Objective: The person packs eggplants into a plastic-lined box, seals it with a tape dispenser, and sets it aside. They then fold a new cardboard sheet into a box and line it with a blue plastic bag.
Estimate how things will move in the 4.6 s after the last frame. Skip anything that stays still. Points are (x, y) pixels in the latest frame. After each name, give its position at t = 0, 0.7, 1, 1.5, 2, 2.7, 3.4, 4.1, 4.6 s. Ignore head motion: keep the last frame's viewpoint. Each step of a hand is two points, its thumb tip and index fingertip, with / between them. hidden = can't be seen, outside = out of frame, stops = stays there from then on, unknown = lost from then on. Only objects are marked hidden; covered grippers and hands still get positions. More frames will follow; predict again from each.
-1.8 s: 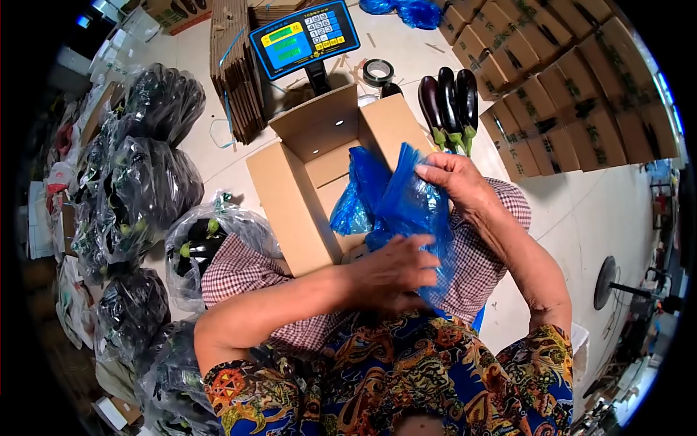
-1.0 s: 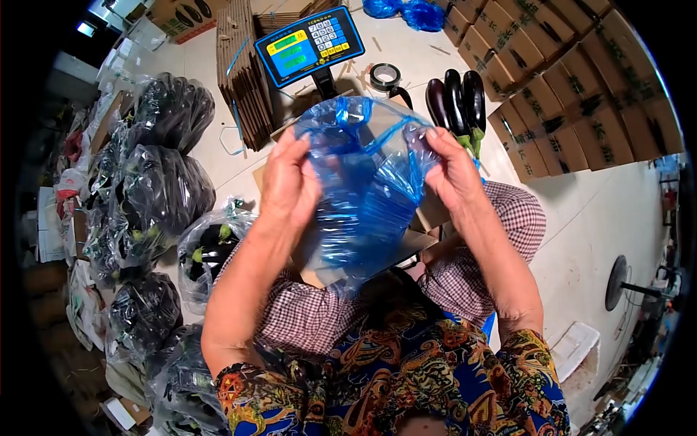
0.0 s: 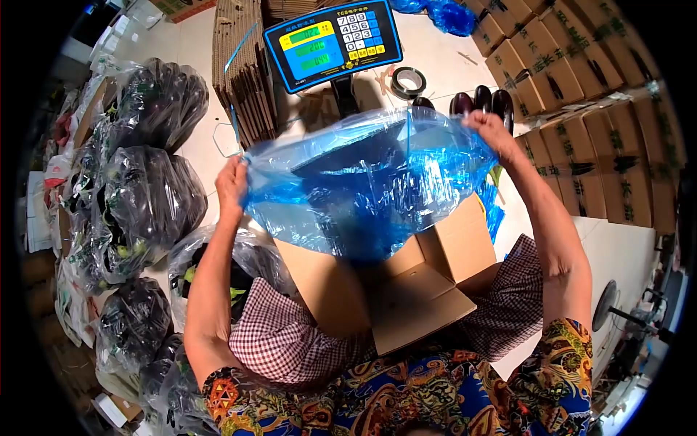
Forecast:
blue plastic bag: (368, 183) (370, 192) (374, 190) (364, 239) (389, 252) (383, 235) (388, 242) (392, 229) (389, 241)
left hand: (244, 163)/(246, 167) (300, 178)/(295, 167) (319, 237)/(314, 230) (373, 358)/(372, 354) (372, 357)/(381, 350) (291, 291)/(280, 280) (304, 210)/(286, 181) (311, 123)/(311, 129) (295, 164)/(294, 169)
right hand: (464, 123)/(466, 131) (433, 141)/(432, 120) (450, 164)/(446, 139) (451, 239)/(446, 235) (507, 306)/(502, 298) (459, 174)/(454, 184) (459, 179)/(461, 146) (449, 112)/(446, 120) (451, 127)/(459, 127)

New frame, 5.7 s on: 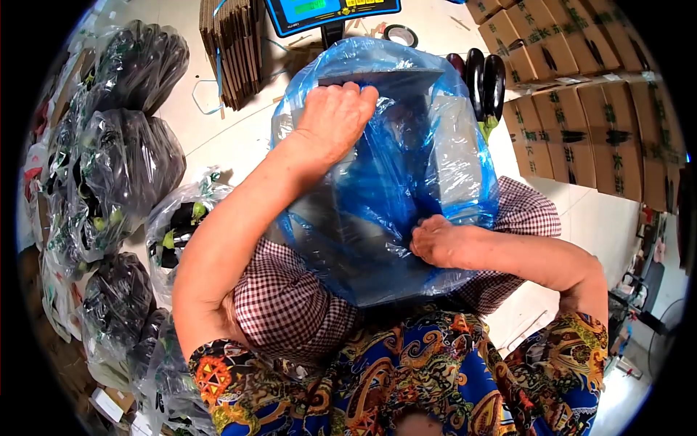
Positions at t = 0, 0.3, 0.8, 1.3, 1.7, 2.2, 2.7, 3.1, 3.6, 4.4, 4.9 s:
blue plastic bag: (387, 180) (383, 180) (382, 172) (383, 182) (393, 168) (406, 149) (402, 155) (391, 162) (378, 179) stops
dark purple eggplant with a small scar: hidden hidden hidden hidden (186, 247) (186, 247) (194, 246) (178, 262) (129, 251) (295, 197) (399, 178)
left hand: (352, 107)/(360, 100) (347, 99)/(360, 86) (334, 104)/(342, 96) (312, 140)/(325, 112) (249, 255)/(246, 244) (227, 277)/(210, 263) (184, 241)/(181, 227) (174, 275)/(167, 254) (159, 305)/(131, 276) (266, 236)/(248, 221) (286, 257)/(334, 241)
right hand: (426, 251)/(419, 250) (404, 178)/(400, 174) (396, 189)/(392, 185) (368, 226)/(371, 226) (378, 159)/(363, 143) (400, 195)/(398, 191) (391, 203)/(393, 201) (388, 209)/(389, 205) (338, 218)/(341, 211) (359, 158)/(325, 117) (401, 147)/(360, 101)

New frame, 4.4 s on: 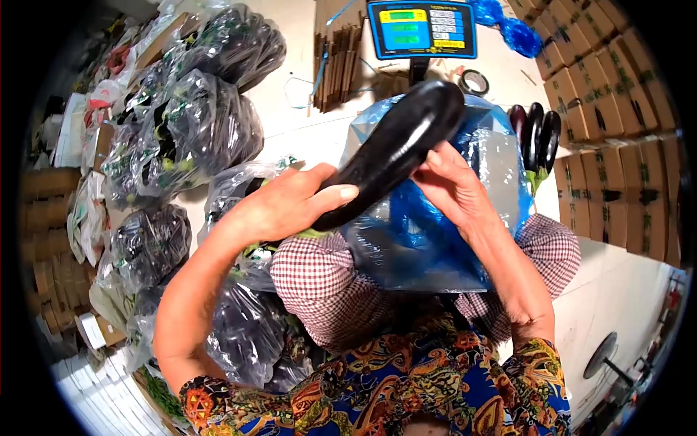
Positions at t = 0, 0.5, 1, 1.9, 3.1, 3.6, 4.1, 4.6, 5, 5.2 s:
dark purple eggplant with a small scar: (390, 155) (447, 151) (495, 140) (467, 128) (252, 253) (281, 327) (278, 320) (294, 207) (447, 180) (442, 182)
left hand: (350, 190)/(331, 184) (370, 195)/(395, 217) (426, 225)/(426, 142) (420, 188)/(418, 134) (259, 299)/(249, 262) (288, 353)/(268, 344) (292, 339)/(266, 333) (269, 240)/(286, 203) (460, 194)/(435, 169) (450, 206)/(427, 179)
right hand: (431, 152)/(410, 124) (460, 150)/(437, 117) (488, 151)/(459, 116) (474, 138)/(457, 106) (393, 199)/(390, 190) (402, 212)/(409, 213) (420, 236)/(421, 223) (502, 170)/(504, 147) (491, 164)/(498, 129) (491, 170)/(497, 129)

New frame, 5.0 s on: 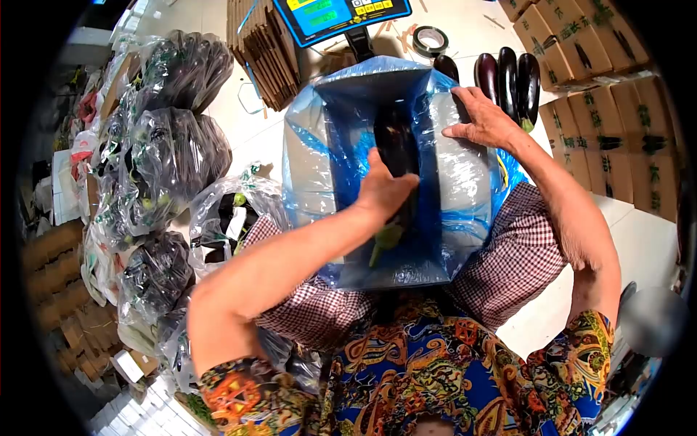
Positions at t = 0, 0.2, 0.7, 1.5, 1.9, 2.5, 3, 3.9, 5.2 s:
dark purple eggplant with a small scar: (396, 163) (403, 160) (402, 163) (366, 209) (366, 209) (366, 209) (366, 209) (366, 209) hidden
dark purple eggplant with tan streaks: (321, 319) (321, 319) (321, 319) (321, 319) (320, 322) (286, 331) (162, 290) (367, 165) (414, 148)
left hand: (414, 177)/(385, 153) (417, 184)/(386, 160) (416, 181)/(401, 164) (295, 342)/(275, 321) (326, 336)/(302, 321) (275, 335)/(259, 314) (107, 316)/(108, 269) (250, 120)/(293, 124) (268, 301)/(269, 294)
right hand: (448, 134)/(452, 90) (449, 140)/(450, 90) (446, 138)/(448, 87) (432, 211)/(425, 181) (436, 210)/(428, 184) (399, 219)/(397, 190) (319, 251)/(306, 203) (392, 173)/(353, 181) (385, 187)/(377, 147)

